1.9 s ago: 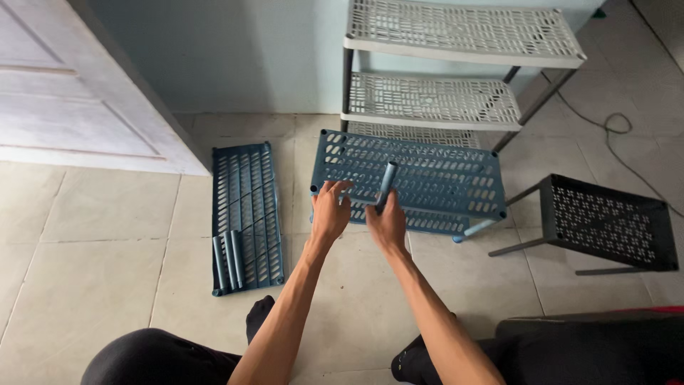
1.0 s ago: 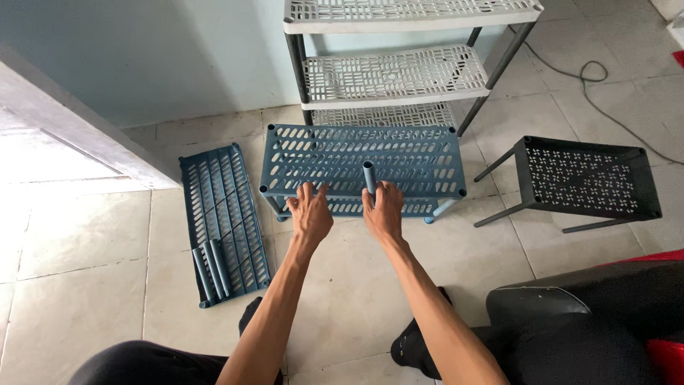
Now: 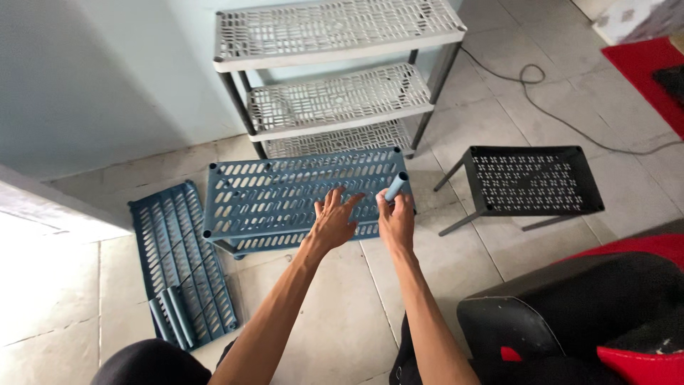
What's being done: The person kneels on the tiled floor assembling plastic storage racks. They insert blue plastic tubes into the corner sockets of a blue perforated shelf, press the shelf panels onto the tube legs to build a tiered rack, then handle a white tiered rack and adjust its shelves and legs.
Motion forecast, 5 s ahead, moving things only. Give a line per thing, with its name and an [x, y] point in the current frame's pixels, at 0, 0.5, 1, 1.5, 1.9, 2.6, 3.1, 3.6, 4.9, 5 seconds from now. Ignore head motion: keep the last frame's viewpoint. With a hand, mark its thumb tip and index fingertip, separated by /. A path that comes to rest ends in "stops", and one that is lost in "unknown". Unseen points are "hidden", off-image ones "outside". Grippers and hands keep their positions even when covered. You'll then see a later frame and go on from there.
blue plastic tube: [394, 189] [425, 192] [402, 178] [393, 139] [404, 125] [401, 134] [401, 132] [398, 134] [403, 130] [403, 129]
left hand: [354, 226]/[361, 193] [342, 225]/[368, 198] [354, 217]/[361, 180] [358, 168]/[361, 141] [353, 176]/[357, 148] [360, 180]/[363, 149] stops
right hand: [379, 195]/[383, 193] [409, 194]/[411, 193] [385, 184]/[387, 182] [381, 150]/[387, 150] [391, 135]/[395, 135] [390, 138]/[396, 138] [390, 141]/[395, 139] [389, 140]/[391, 138] [389, 134]/[397, 134] [389, 133]/[397, 132]

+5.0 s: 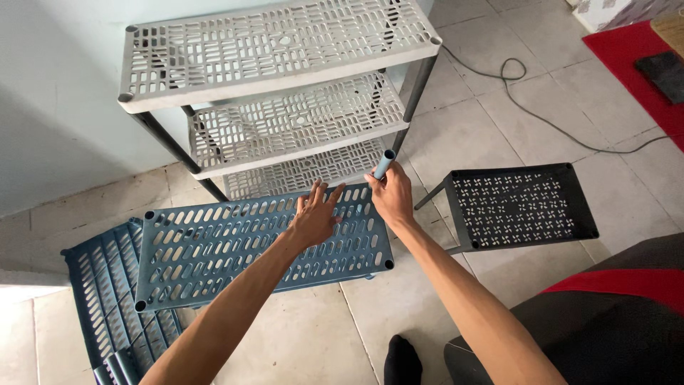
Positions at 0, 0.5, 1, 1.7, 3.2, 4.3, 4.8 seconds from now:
blue plastic tube: [100, 376] [100, 376] [100, 376] [100, 376] [100, 376] [107, 384] [104, 355]
left hand: [339, 220]/[341, 184] [340, 220]/[341, 185] [313, 243]/[310, 206] [241, 305]/[233, 266] outside outside [108, 370]/[99, 358]
right hand: [366, 174]/[375, 172] [367, 177]/[374, 174] [328, 232]/[334, 209] [300, 295]/[283, 263] outside/[99, 378] outside/[125, 370] outside/[104, 365]

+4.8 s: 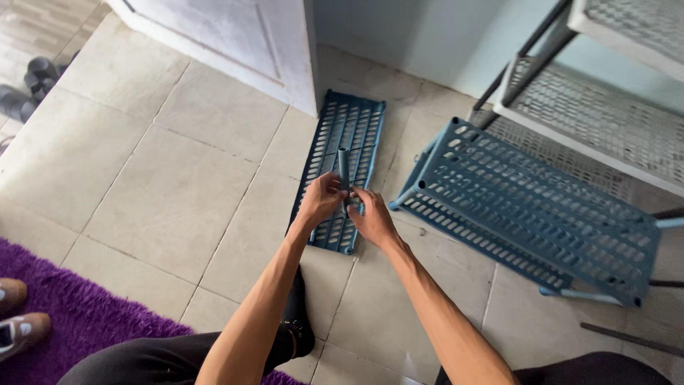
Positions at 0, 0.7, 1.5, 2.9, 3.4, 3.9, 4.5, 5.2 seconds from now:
blue plastic tube: [344, 180] [482, 191] [493, 192] [477, 115] [469, 118] [473, 122] [465, 120] [475, 119]
left hand: [347, 192]/[343, 180] [433, 188]/[428, 169] [425, 212]/[419, 187] [424, 123]/[425, 116] [426, 122]/[426, 115] [466, 140]/[466, 112] [471, 116]/[451, 139] [481, 117]/[466, 135]
right hand: [349, 206]/[352, 187] [458, 214]/[468, 215] [468, 213]/[474, 212] [456, 132]/[461, 126] [451, 133]/[456, 125] [483, 169]/[497, 146] [481, 171]/[492, 152] [483, 173]/[491, 154]

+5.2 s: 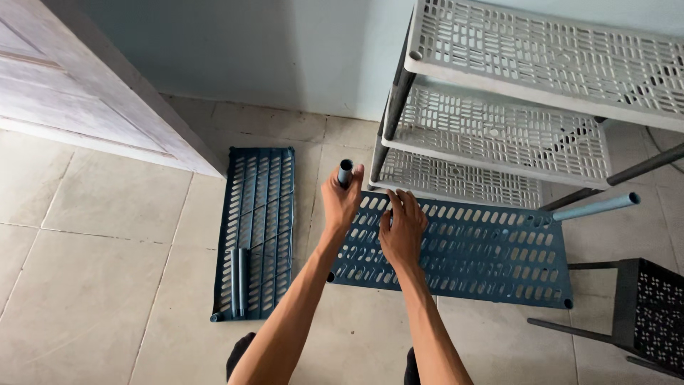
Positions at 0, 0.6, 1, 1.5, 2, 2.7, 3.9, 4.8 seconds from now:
blue plastic tube: [243, 281] [243, 281] [243, 281] [243, 281] [243, 281] hidden [249, 271] [320, 242]
blue perforated tiered rack: [450, 249] [450, 249] [450, 249] [450, 243] [451, 240] [455, 233] stops
left hand: [360, 165]/[352, 184] [360, 181]/[343, 192] [343, 205]/[332, 178] [340, 244]/[336, 225] [334, 231]/[331, 207] [248, 242]/[252, 230] [215, 274]/[218, 263] [289, 243]/[299, 230]
right hand: [387, 213]/[390, 192] [387, 215]/[389, 194] [371, 235]/[380, 206] [359, 281]/[373, 240] [363, 271]/[372, 241] [287, 279]/[282, 259] [245, 300]/[243, 287] [305, 273]/[327, 233]

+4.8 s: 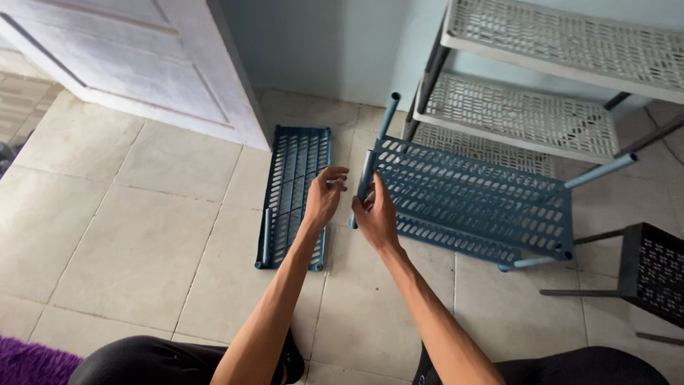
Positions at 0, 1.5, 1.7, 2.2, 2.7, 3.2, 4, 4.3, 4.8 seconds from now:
blue plastic tube: [366, 178] [378, 179] [377, 180] [376, 186] [376, 186] [379, 184] [379, 182] [372, 186] [372, 186]
left hand: [338, 181]/[346, 171] [326, 177]/[332, 174] [343, 190]/[348, 173] [392, 188]/[378, 196] [390, 193]/[376, 199] [395, 181]/[380, 197] [384, 199]/[381, 187] [350, 201]/[355, 179] [299, 211]/[303, 198]
right hand: [354, 199]/[373, 167] [371, 191]/[375, 179] [397, 197]/[393, 169] [439, 207]/[436, 184] [438, 210]/[435, 188] [429, 210]/[431, 188] [424, 211]/[428, 188] [407, 213]/[406, 204] [338, 223]/[330, 216]

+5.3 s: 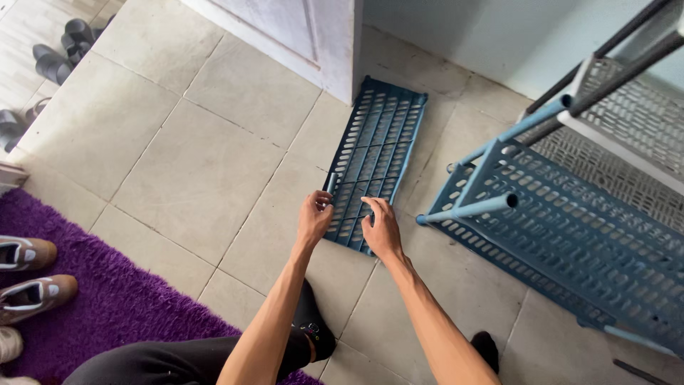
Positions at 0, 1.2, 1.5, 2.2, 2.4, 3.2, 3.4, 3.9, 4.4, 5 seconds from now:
blue plastic tube: [328, 192] [357, 192] [398, 209] [540, 263] [595, 281] [616, 290] [610, 289] [683, 325] [680, 327] outside
left hand: [329, 207]/[329, 197] [360, 199]/[351, 189] [401, 213]/[395, 206] [470, 260]/[492, 240] [498, 272]/[522, 244] [511, 242]/[514, 223] [506, 234]/[505, 214] [569, 287]/[588, 274] [559, 293]/[592, 285] [581, 303]/[611, 286]
right hand: [366, 216]/[364, 198] [385, 220]/[382, 201] [408, 243]/[413, 214] [530, 271]/[526, 269] [573, 282]/[568, 279] [588, 294]/[594, 276] [582, 292]/[590, 272] [640, 318]/[653, 308] [640, 332]/[652, 319] outside/[669, 327]

